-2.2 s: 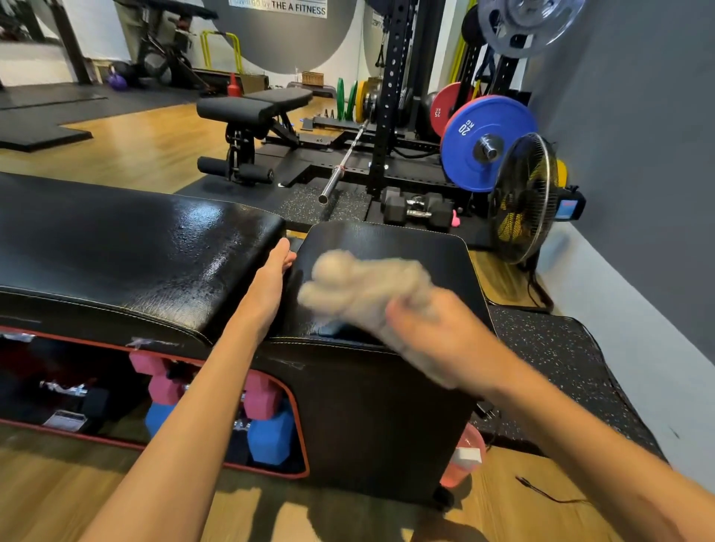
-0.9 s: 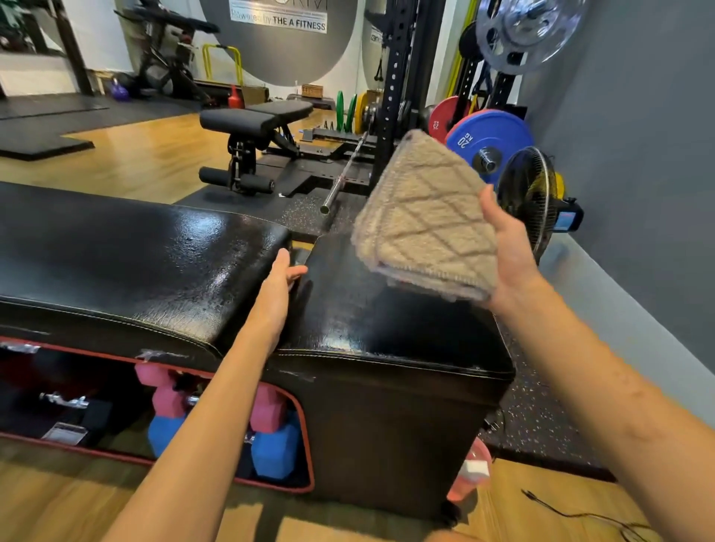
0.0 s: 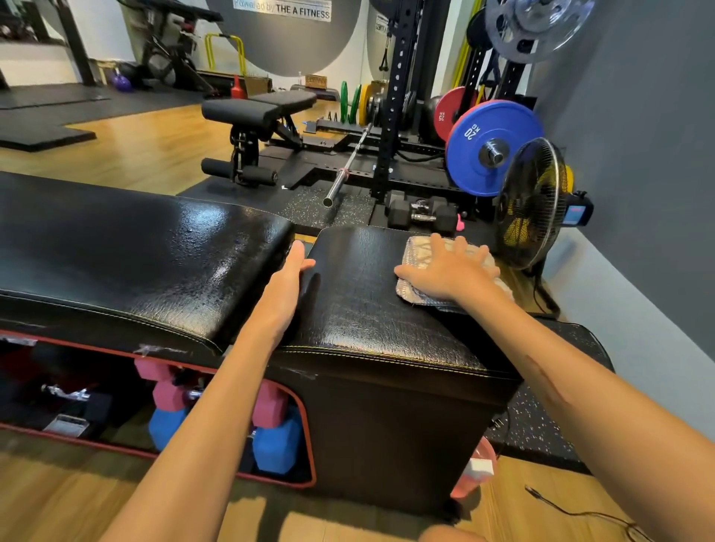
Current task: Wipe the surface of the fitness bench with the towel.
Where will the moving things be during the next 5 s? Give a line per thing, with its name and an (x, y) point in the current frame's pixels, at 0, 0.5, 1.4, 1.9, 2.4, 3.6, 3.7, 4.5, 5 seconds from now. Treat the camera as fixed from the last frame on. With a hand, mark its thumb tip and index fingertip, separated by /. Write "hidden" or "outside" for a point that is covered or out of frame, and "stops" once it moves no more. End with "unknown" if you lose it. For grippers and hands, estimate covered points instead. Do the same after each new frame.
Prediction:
beige diamond-patterned towel: (447, 274) (335, 302) (420, 247) (327, 250) (353, 321) (380, 269) (387, 287) (430, 239) (448, 268)
left hand: (299, 240)/(322, 256) (273, 239)/(307, 260) (286, 245)/(308, 259) (295, 237)/(308, 257) (266, 238)/(273, 251) (298, 239)/(310, 259) (304, 240)/(313, 262) (321, 250)/(314, 270) (316, 247)/(313, 268)
right hand: (397, 266)/(435, 235) (284, 310)/(301, 264) (380, 241)/(395, 219) (289, 259)/(303, 242) (308, 339)/(295, 282) (340, 270)/(339, 236) (346, 291)/(340, 250) (397, 232)/(408, 211) (412, 262)/(413, 234)

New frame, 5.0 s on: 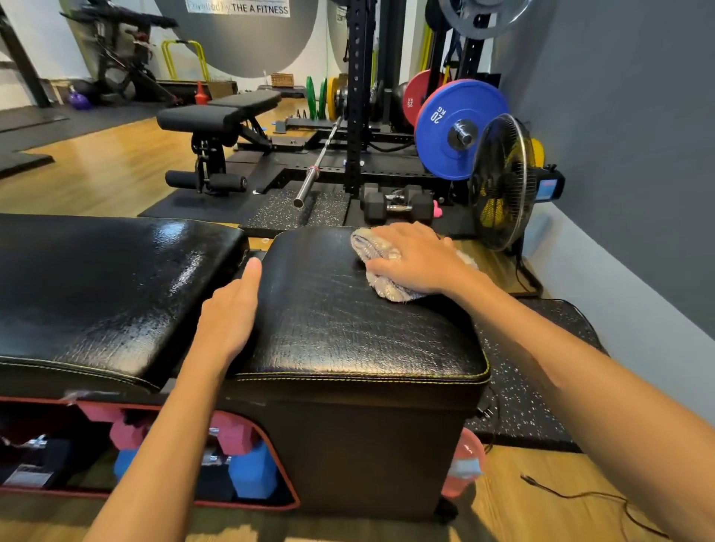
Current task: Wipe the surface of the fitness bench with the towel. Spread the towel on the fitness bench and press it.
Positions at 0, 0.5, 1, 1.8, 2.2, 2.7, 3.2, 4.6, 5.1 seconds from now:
beige diamond-patterned towel: (408, 263) (375, 334) (361, 278) (381, 317) (359, 305) (344, 256) (273, 231) (344, 341) (344, 299)
left hand: (253, 258)/(261, 279) (251, 268)/(273, 282) (326, 294)/(298, 269) (339, 292)/(349, 298) (262, 276)/(274, 272) (267, 141)/(265, 175) (382, 246)/(343, 237) (334, 301)/(326, 268) (334, 267)/(328, 245)
right hand: (366, 261)/(368, 230) (320, 331)/(319, 280) (408, 178)/(366, 198) (403, 323)/(392, 259) (417, 249)/(441, 268) (378, 176)/(355, 153) (388, 238)/(369, 221) (350, 310)/(364, 273) (344, 272)/(358, 247)

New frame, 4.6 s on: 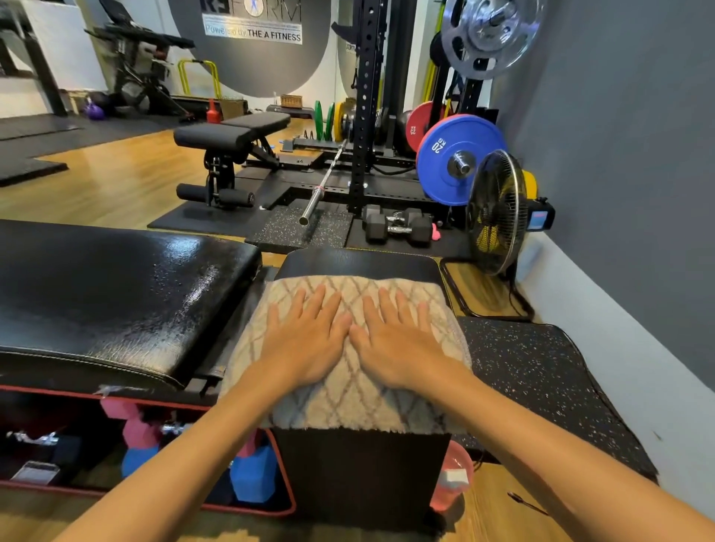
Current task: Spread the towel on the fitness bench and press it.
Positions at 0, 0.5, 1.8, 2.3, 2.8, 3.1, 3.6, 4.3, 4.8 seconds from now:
beige diamond-patterned towel: (349, 352) (348, 315) (331, 332) (382, 322) (375, 282) (334, 277) (315, 304) (374, 362) (392, 336)
left hand: (342, 316)/(335, 287) (341, 286)/(336, 266) (327, 301)/(313, 281) (383, 289)/(373, 269) (372, 256)/(366, 243) (334, 248)/(325, 242) (299, 284)/(300, 268) (369, 326)/(347, 296) (411, 294)/(386, 272)
right hand: (355, 324)/(368, 292) (350, 291)/(363, 269) (333, 303)/(340, 277) (394, 294)/(397, 272) (380, 260)/(388, 245) (333, 253)/(347, 240) (308, 277)/(320, 257) (386, 326)/(373, 292) (415, 300)/(409, 277)

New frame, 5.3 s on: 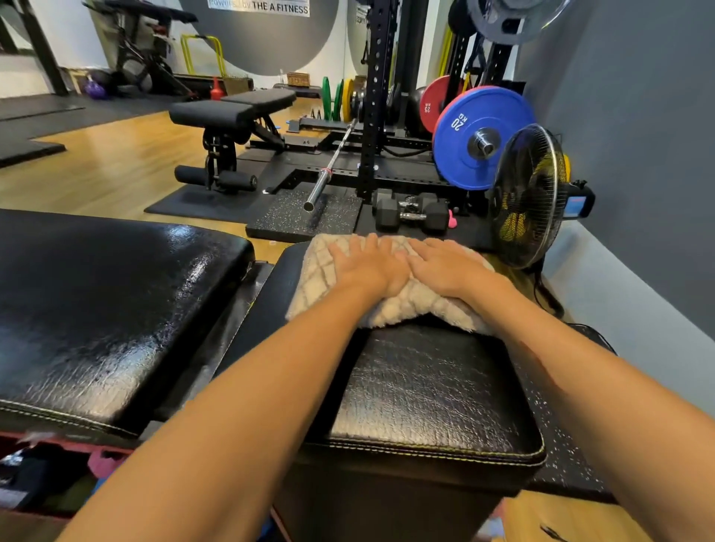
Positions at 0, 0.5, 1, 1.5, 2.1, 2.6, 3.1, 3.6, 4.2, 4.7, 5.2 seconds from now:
beige diamond-patterned towel: (397, 282) (324, 278) (304, 319) (336, 386) (403, 341) (376, 283) (324, 306) (329, 396) (377, 324) (384, 339) (384, 339)
left hand: (396, 247)/(383, 237) (299, 254)/(307, 261) (279, 294)/(282, 272) (308, 346)/(291, 307) (416, 304)/(395, 270) (370, 253)/(362, 233) (306, 279)/(301, 270) (307, 349)/(294, 303) (374, 289)/(357, 263) (298, 467)/(306, 367) (246, 437)/(279, 398)
right hand: (402, 250)/(406, 244) (310, 248)/(328, 233) (283, 285)/(299, 255) (327, 337)/(333, 296) (425, 307)/(428, 276) (379, 255)/(391, 237) (318, 276)/(335, 250) (327, 348)/(337, 302) (383, 294)/(390, 264) (487, 400)/(459, 329) (530, 472)/(495, 396)

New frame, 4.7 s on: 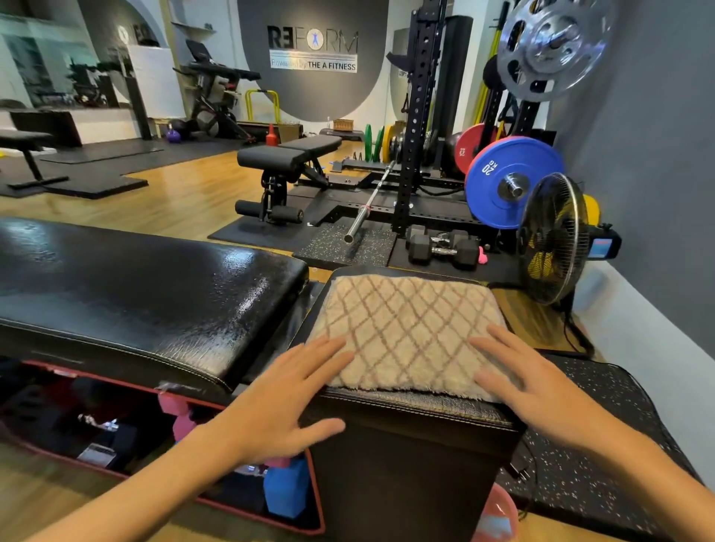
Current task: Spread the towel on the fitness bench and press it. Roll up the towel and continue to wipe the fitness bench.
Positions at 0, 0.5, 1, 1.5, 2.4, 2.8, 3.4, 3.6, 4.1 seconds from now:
beige diamond-patterned towel: (408, 335) (408, 335) (412, 351) (407, 298) (402, 312) (397, 304) (358, 297) (361, 305) (354, 301)
left hand: (345, 416)/(353, 349) (307, 398)/(333, 370) (292, 370)/(309, 371) (318, 259)/(326, 249) (430, 300)/(423, 279) (368, 291)/(363, 280) (322, 288)/(328, 302) (328, 295)/(337, 297) (344, 287)/(341, 304)
right hand: (479, 376)/(467, 335) (502, 418)/(487, 377) (540, 388)/(526, 377) (509, 258)/(501, 259) (485, 299)/(494, 328) (429, 245)/(435, 251) (325, 296)/(323, 304) (342, 289)/(363, 271) (344, 284)/(363, 267)

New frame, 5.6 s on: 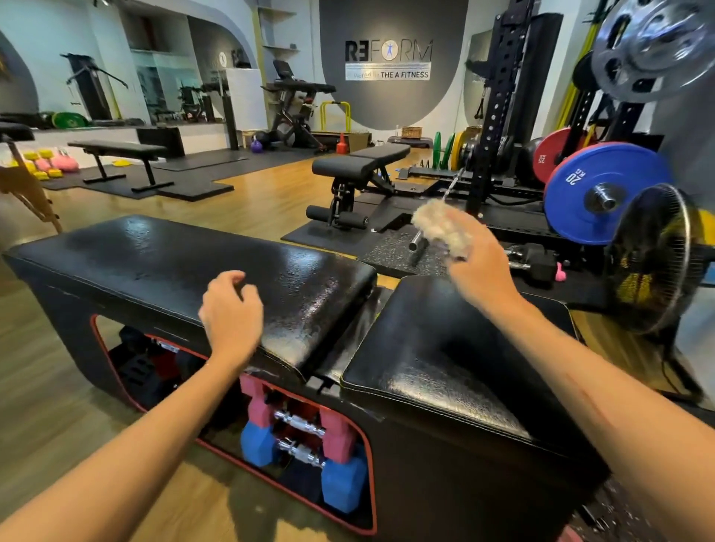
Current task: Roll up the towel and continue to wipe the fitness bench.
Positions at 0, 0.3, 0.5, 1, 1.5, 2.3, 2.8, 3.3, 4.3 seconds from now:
beige diamond-patterned towel: (442, 227) (434, 292) (405, 323) (446, 280) (400, 365) (535, 305) (474, 340) (494, 325) (408, 304)
left hand: (247, 286)/(246, 276) (255, 296)/(231, 289) (255, 299)/(233, 292) (257, 299)/(235, 292) (257, 301)/(236, 298) (275, 299)/(271, 296) (379, 320)/(381, 308) (339, 315)/(357, 319) (245, 291)/(256, 288)
right hand: (445, 249)/(447, 207) (420, 316)/(407, 285) (411, 357)/(385, 318) (433, 296)/(441, 271) (413, 385)/(382, 355) (510, 324)/(509, 285) (454, 363)/(441, 321) (525, 304)/(499, 284) (425, 265)/(401, 275)

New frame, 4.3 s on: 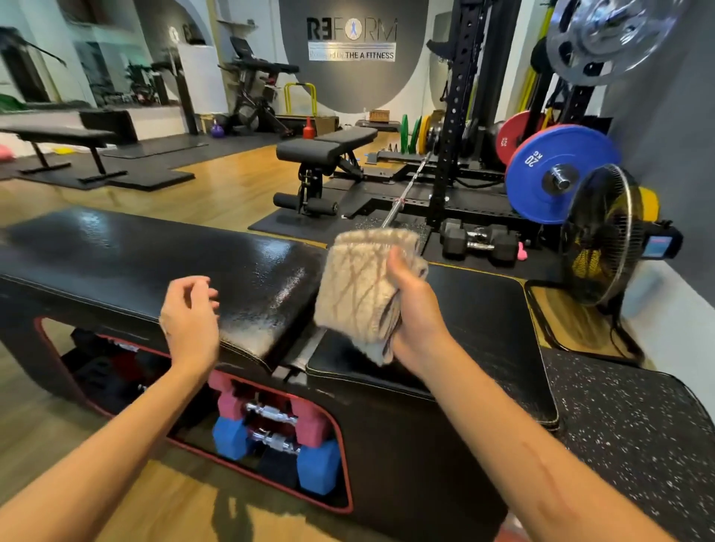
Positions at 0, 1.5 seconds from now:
beige diamond-patterned towel: (366, 288) (266, 286)
left hand: (200, 283)/(213, 280) (213, 283)/(220, 267)
right hand: (380, 249)/(360, 259) (243, 307)/(269, 278)

